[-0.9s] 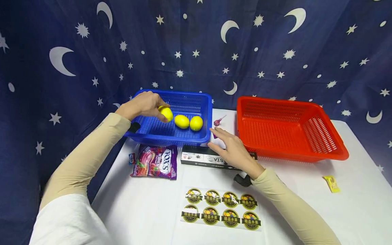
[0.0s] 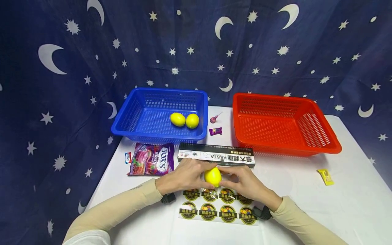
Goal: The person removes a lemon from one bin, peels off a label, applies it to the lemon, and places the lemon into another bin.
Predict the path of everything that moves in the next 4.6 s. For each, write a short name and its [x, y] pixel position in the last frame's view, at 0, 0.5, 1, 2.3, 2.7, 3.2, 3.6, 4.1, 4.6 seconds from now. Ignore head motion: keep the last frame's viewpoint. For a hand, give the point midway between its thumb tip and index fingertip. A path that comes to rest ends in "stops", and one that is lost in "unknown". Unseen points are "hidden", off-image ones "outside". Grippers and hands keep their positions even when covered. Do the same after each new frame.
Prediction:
yellow lemon: [213, 177] [213, 175] [210, 176] [220, 174] [221, 173] [222, 175] [222, 175] [226, 177] [260, 117]
round black and gold sticker: [191, 194] [191, 194] [191, 194] [220, 171] [221, 171] [222, 171] [223, 171] [227, 175] [261, 114]
left hand: [217, 178] [216, 175] [194, 192] [220, 168] [222, 168] [221, 170] [222, 172] [226, 173] [247, 138]
right hand: [219, 176] [222, 178] [232, 204] [222, 176] [224, 178] [227, 172] [227, 175] [225, 178] [259, 118]

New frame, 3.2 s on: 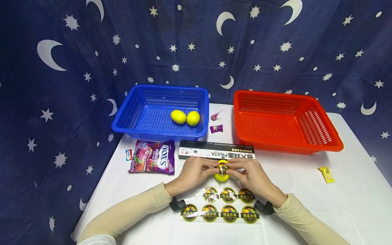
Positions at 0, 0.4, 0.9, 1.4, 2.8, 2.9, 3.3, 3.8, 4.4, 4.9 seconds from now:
yellow lemon: [222, 173] [223, 173] [226, 174] [261, 114] [248, 123] stops
yellow lemon: [178, 117] [178, 117] [178, 117] [178, 117] [178, 117] [178, 117] [180, 117] [179, 118] [197, 138] [213, 171]
round black and gold sticker: [222, 169] [224, 169] [228, 172] [262, 112] [249, 121] stops
left hand: [221, 168] [223, 170] [227, 171] [248, 136] [190, 106] [183, 106] [183, 118] [183, 118] [202, 137] [218, 172]
right hand: [227, 170] [228, 172] [226, 176] [261, 116] [215, 123] [206, 126] [200, 130] [200, 130] [220, 153] [218, 172]

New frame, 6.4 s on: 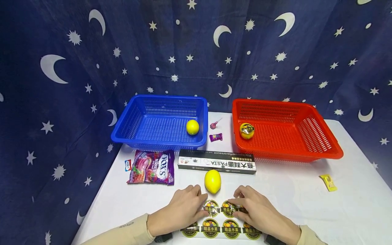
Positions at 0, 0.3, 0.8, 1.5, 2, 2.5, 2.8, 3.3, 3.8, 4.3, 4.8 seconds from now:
yellow lemon: [213, 182] [213, 182] [213, 182] [213, 183] [213, 182] [215, 182] [221, 185] [270, 123] [263, 132] [263, 132] [266, 132]
round black and gold sticker: [211, 208] [212, 209] [214, 194] [214, 178] [213, 178] [216, 180] [222, 184] [273, 120] [263, 129] [263, 129] [268, 129]
left hand: [207, 210] [214, 210] [213, 193] [215, 175] [212, 178] [214, 179] [217, 174] [242, 151] [246, 146] [244, 144] [197, 109]
right hand: [232, 210] [232, 211] [231, 204] [218, 180] [218, 180] [215, 184] [220, 185] [270, 124] [263, 132] [265, 120] [215, 131]

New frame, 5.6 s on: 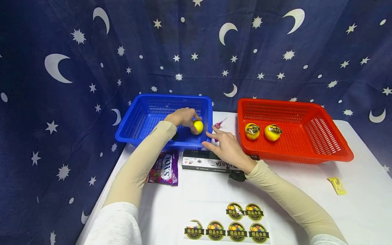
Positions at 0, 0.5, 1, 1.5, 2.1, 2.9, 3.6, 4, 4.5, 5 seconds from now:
yellow lemon: [197, 127] [197, 120] [213, 159] [221, 182] [224, 183] stops
round black and gold sticker: [235, 211] [235, 211] [235, 211] [235, 211] [235, 211] [238, 215] [233, 196] [225, 180] stops
left hand: [201, 127] [201, 119] [215, 161] [225, 183] [222, 181] [235, 217] [235, 198] [225, 176] stops
right hand: [206, 138] [209, 140] [231, 166] [225, 181] [242, 191] [249, 222] [245, 207] [229, 184] [229, 184] [229, 179]

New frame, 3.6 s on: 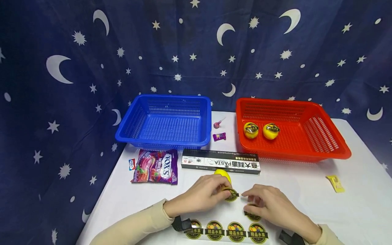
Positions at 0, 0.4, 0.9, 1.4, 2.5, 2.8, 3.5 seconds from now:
yellow lemon: [222, 180] [223, 182] [223, 182] [223, 182] [224, 183] [248, 172] [290, 134]
round black and gold sticker: [230, 194] [223, 178] [223, 178] [224, 178] [224, 181] [251, 171] [290, 130]
left hand: [233, 195] [224, 174] [225, 174] [225, 177] [223, 182] [233, 166] [246, 148]
right hand: [243, 204] [227, 182] [227, 182] [227, 178] [222, 185] [249, 173] [292, 132]

